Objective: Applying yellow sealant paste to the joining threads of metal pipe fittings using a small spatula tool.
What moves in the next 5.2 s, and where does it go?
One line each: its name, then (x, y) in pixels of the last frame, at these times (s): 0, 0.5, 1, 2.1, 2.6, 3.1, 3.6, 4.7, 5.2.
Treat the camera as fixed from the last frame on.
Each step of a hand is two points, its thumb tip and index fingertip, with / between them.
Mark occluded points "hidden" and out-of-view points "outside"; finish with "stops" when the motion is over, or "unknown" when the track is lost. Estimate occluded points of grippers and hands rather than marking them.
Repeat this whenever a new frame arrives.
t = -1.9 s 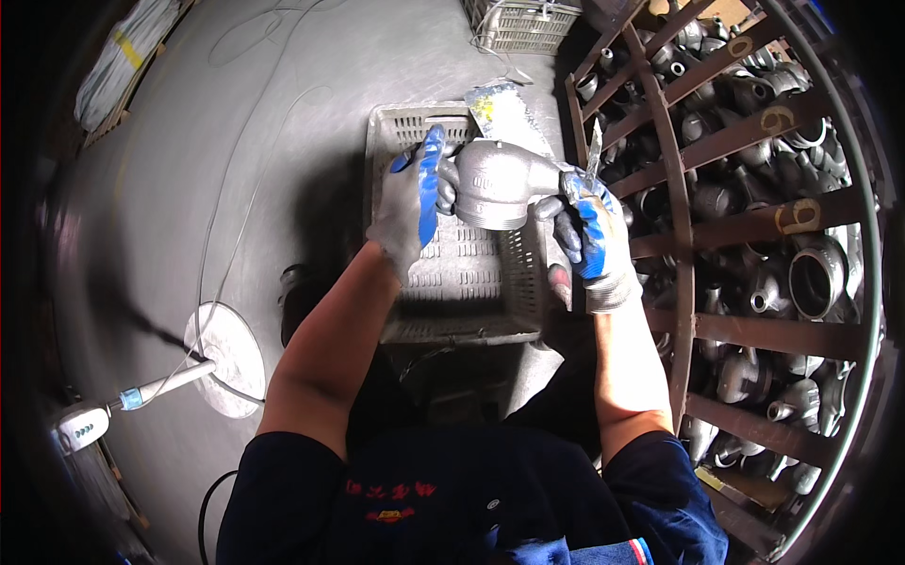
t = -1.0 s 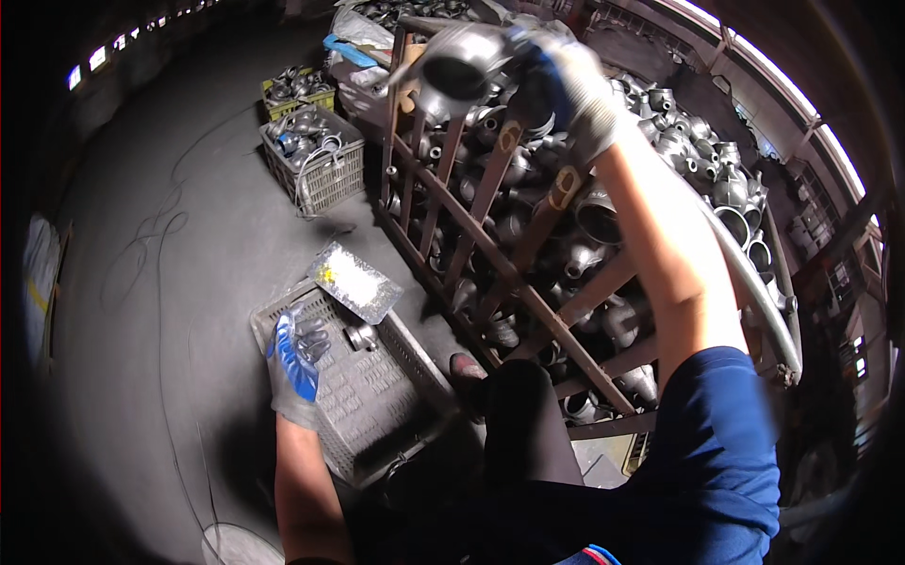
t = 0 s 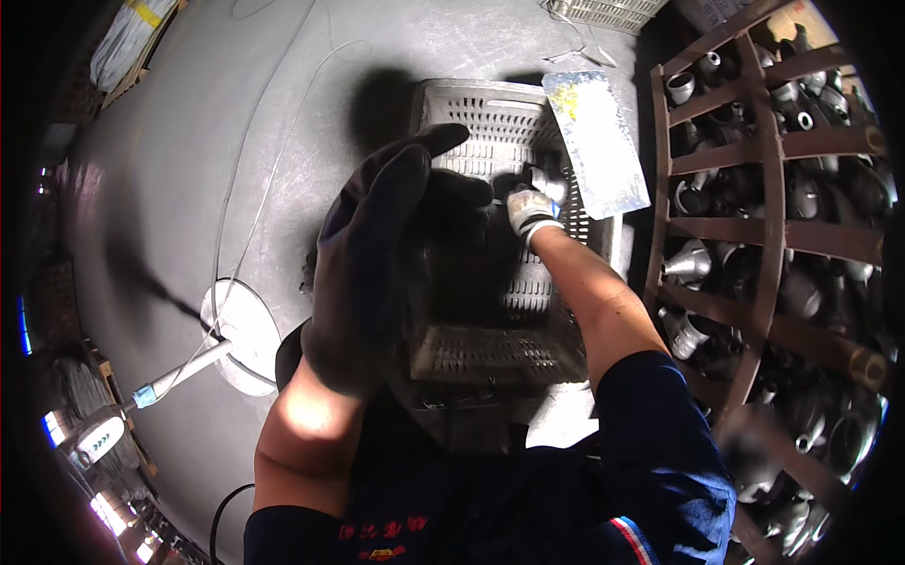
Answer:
silver metal pipe fitting: (543, 184) (515, 212) (549, 223) (593, 206) (582, 216) (576, 218) (611, 186) (610, 275) (599, 263)
small metal spatula: (610, 165) (518, 175) (648, 184) (707, 232) (693, 227) (686, 221) (708, 224) (755, 275) (737, 283)
left hand: (399, 155)/(450, 141) (384, 146)/(423, 125) (579, 272)/(588, 202) (510, 167)/(552, 146) (538, 172)/(550, 159) (537, 166)/(534, 180) (508, 172)/(534, 151) (576, 325)/(595, 279) (554, 296)/(588, 268)
right hand: (515, 203)/(514, 203) (529, 198)/(529, 200) (610, 223)/(592, 218) (684, 257)/(667, 243) (672, 256)/(654, 251) (668, 255)/(651, 249) (692, 239)/(671, 247) (741, 254)/(714, 215) (676, 275)/(671, 244)

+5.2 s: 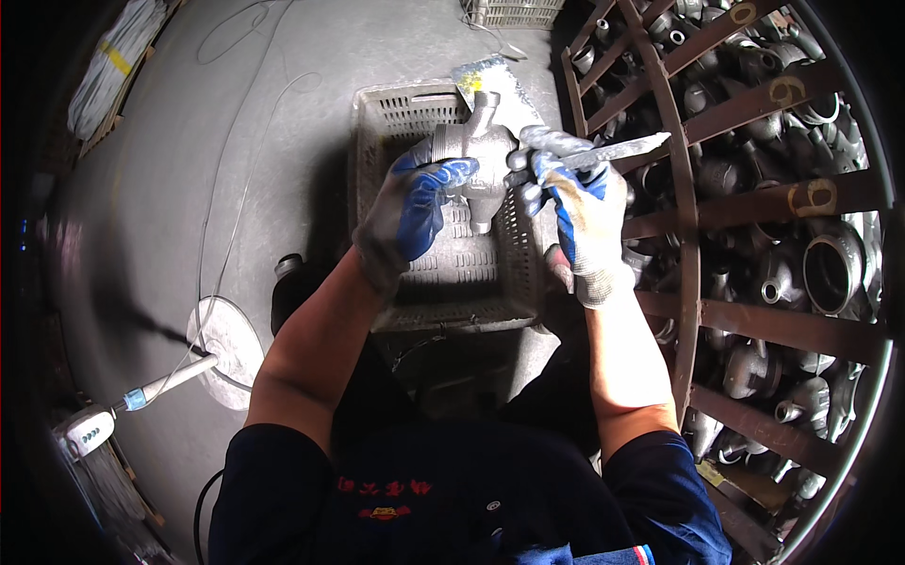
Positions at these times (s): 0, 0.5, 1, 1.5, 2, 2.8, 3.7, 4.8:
silver metal pipe fitting: (477, 164) (486, 163) (437, 130) (239, 325) (302, 328) hidden hidden hidden
small metal spatula: (608, 153) (601, 155) (604, 143) (571, 155) (583, 158) (601, 163) (582, 191) (550, 253)
metal plate with yellow paste: (502, 96) (502, 96) (502, 96) (502, 96) (502, 96) (502, 96) (497, 119) (470, 268)
left hand: (440, 187)/(470, 171) (438, 154)/(457, 129) (404, 145)/(400, 109) (231, 323)/(222, 315) (289, 332)/(292, 328) (326, 180)/(334, 155) (497, 151)/(502, 144) (373, 312)/(432, 306)
right hand: (546, 159)/(536, 140) (578, 153)/(554, 140) (571, 147)/(553, 132) (540, 164)/(519, 154) (533, 182)/(523, 180) (567, 185)/(551, 175) (554, 226)/(543, 210) (517, 323)/(504, 300)

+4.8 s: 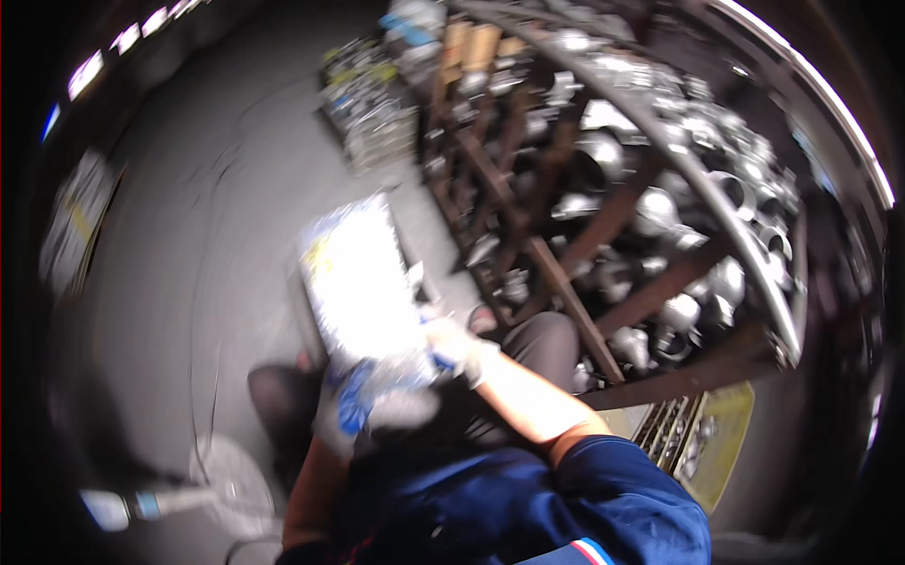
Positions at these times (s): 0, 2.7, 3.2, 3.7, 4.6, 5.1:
small metal spatula: (416, 280) (451, 240) (444, 245) (438, 246) (454, 234) (465, 262)
metal plate with yellow paste: (365, 294) (410, 241) (418, 254) (417, 259) (435, 232) (417, 276)
silver metal pipe fitting: hidden (259, 403) (277, 407) (290, 409) (326, 283) (326, 283)
silver metal pipe fitting: hidden hidden hidden hidden (272, 370) (340, 284)
left hand: (327, 361)/(365, 347) (272, 375)/(263, 368) (295, 390)/(279, 375) (277, 390)/(271, 388) (272, 358)/(262, 354) (287, 425)/(295, 419)
right hand: (415, 331)/(403, 322) (445, 267)/(428, 268) (444, 309)/(445, 268) (441, 310)/(441, 267) (459, 288)/(448, 260) (453, 311)/(449, 308)

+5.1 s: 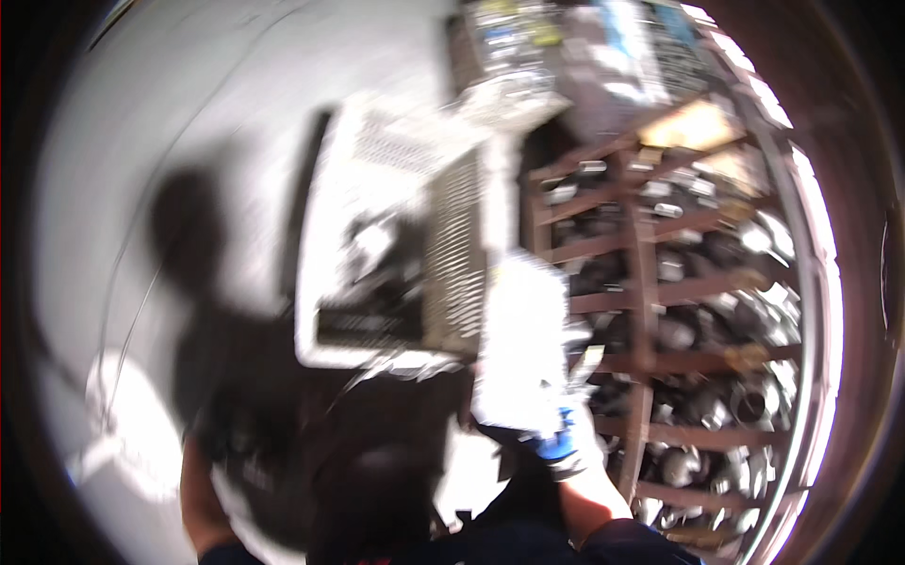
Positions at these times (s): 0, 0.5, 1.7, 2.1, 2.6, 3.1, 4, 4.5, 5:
small metal spatula: (584, 367) (559, 368) (583, 374) (574, 375) (550, 367) (538, 361) (587, 377) (586, 372) (600, 383)
metal plate with yellow paste: (522, 343) (511, 342) (535, 348) (526, 352) (512, 351) (500, 345) (533, 346) (536, 343) (553, 361)
grey plastic crate with twisted wire handle: (396, 237) (396, 237) (396, 237) (396, 237) (396, 237) (396, 237) (396, 237) (397, 220) (277, 243)
silver metal pipe fitting: hidden hidden (382, 283) (359, 304) (359, 304) (359, 304) (359, 304) hidden hidden
silver metal pipe fitting: hidden hidden hidden hidden hidden hidden (359, 244) (387, 290) (318, 274)
left hand: (232, 381)/(242, 372) (231, 407)/(236, 408) (345, 278)/(345, 255) (246, 356)/(223, 336) (348, 290)/(334, 259) (508, 261)/(512, 235) (325, 254)/(323, 234) (343, 317)/(331, 308) (244, 364)/(238, 361)
right hand: (541, 409)/(534, 400) (524, 403)/(513, 374) (547, 412)/(536, 388) (532, 421)/(538, 392) (522, 400)/(504, 379) (502, 410)/(499, 380) (560, 396)/(535, 380) (539, 409)/(539, 381) (562, 418)/(555, 395)

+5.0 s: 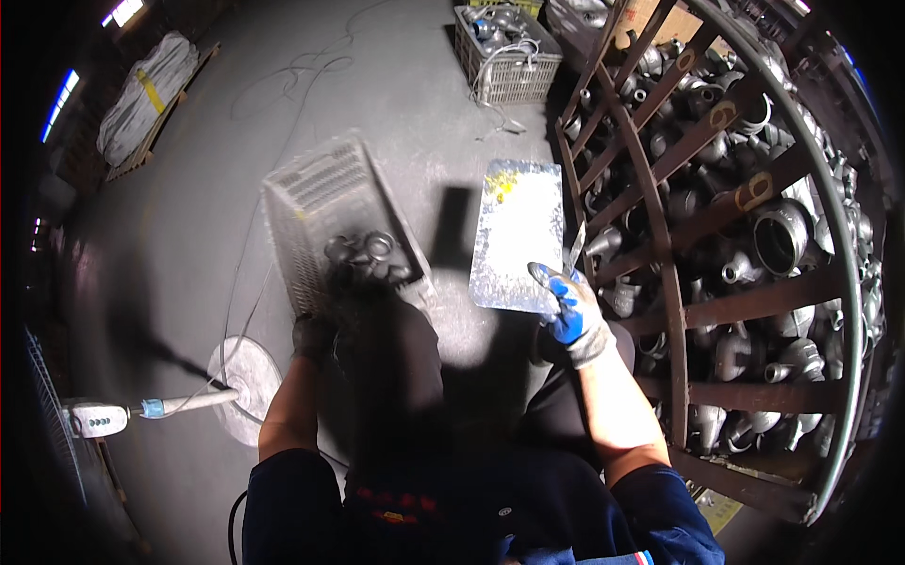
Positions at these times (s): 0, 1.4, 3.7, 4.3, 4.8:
small metal spatula: (575, 250) (552, 262) (467, 137) (483, 149) (507, 169)
metal plate with yellow paste: (519, 236) (487, 247) (394, 182) (417, 191) (426, 183)
grey plastic crate with twisted wire handle: (344, 233) (311, 258) (296, 253) stops
silver metal pipe fitting: (378, 247) (350, 265) hidden hidden hidden
left hand: (331, 326)/(328, 327) (317, 320)/(316, 319) (429, 185)/(427, 184) (444, 194)/(444, 192) (448, 222)/(451, 217)
right hand: (547, 289)/(536, 268) (531, 307)/(517, 296) (466, 140)/(459, 137) (507, 96)/(502, 89) (545, 165)/(519, 157)

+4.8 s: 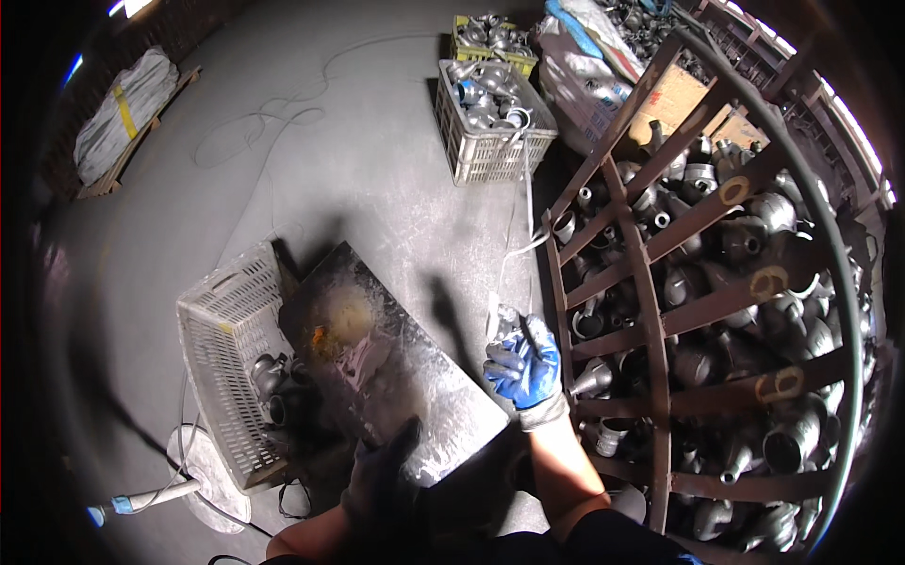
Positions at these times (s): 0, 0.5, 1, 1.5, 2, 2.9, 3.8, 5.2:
small metal spatula: (492, 322) (535, 323) (517, 521) outside (519, 489) (446, 318) hidden hidden
metal plate with yellow paste: (389, 364) (395, 374) (370, 346) (355, 383) (336, 381) (360, 385) (321, 442) (290, 459)
grey crate of fittings with white strap: (493, 120) (499, 130) (499, 178) (503, 276) (489, 229) (485, 255) (484, 317) (473, 319)
left hand: (418, 431)/(421, 404) (416, 413)/(419, 382) (391, 383)/(416, 354) (365, 406)/(381, 376) (365, 432)/(362, 410) (360, 447)/(370, 405) (353, 478)/(363, 452) (332, 508)/(317, 479)
right hand: (540, 318)/(509, 309) (539, 325)/(534, 312) (533, 514)/(524, 493) outside/(625, 561) (509, 340)/(520, 294) (474, 328)/(474, 312) (467, 461)/(467, 420) (457, 466)/(454, 433)

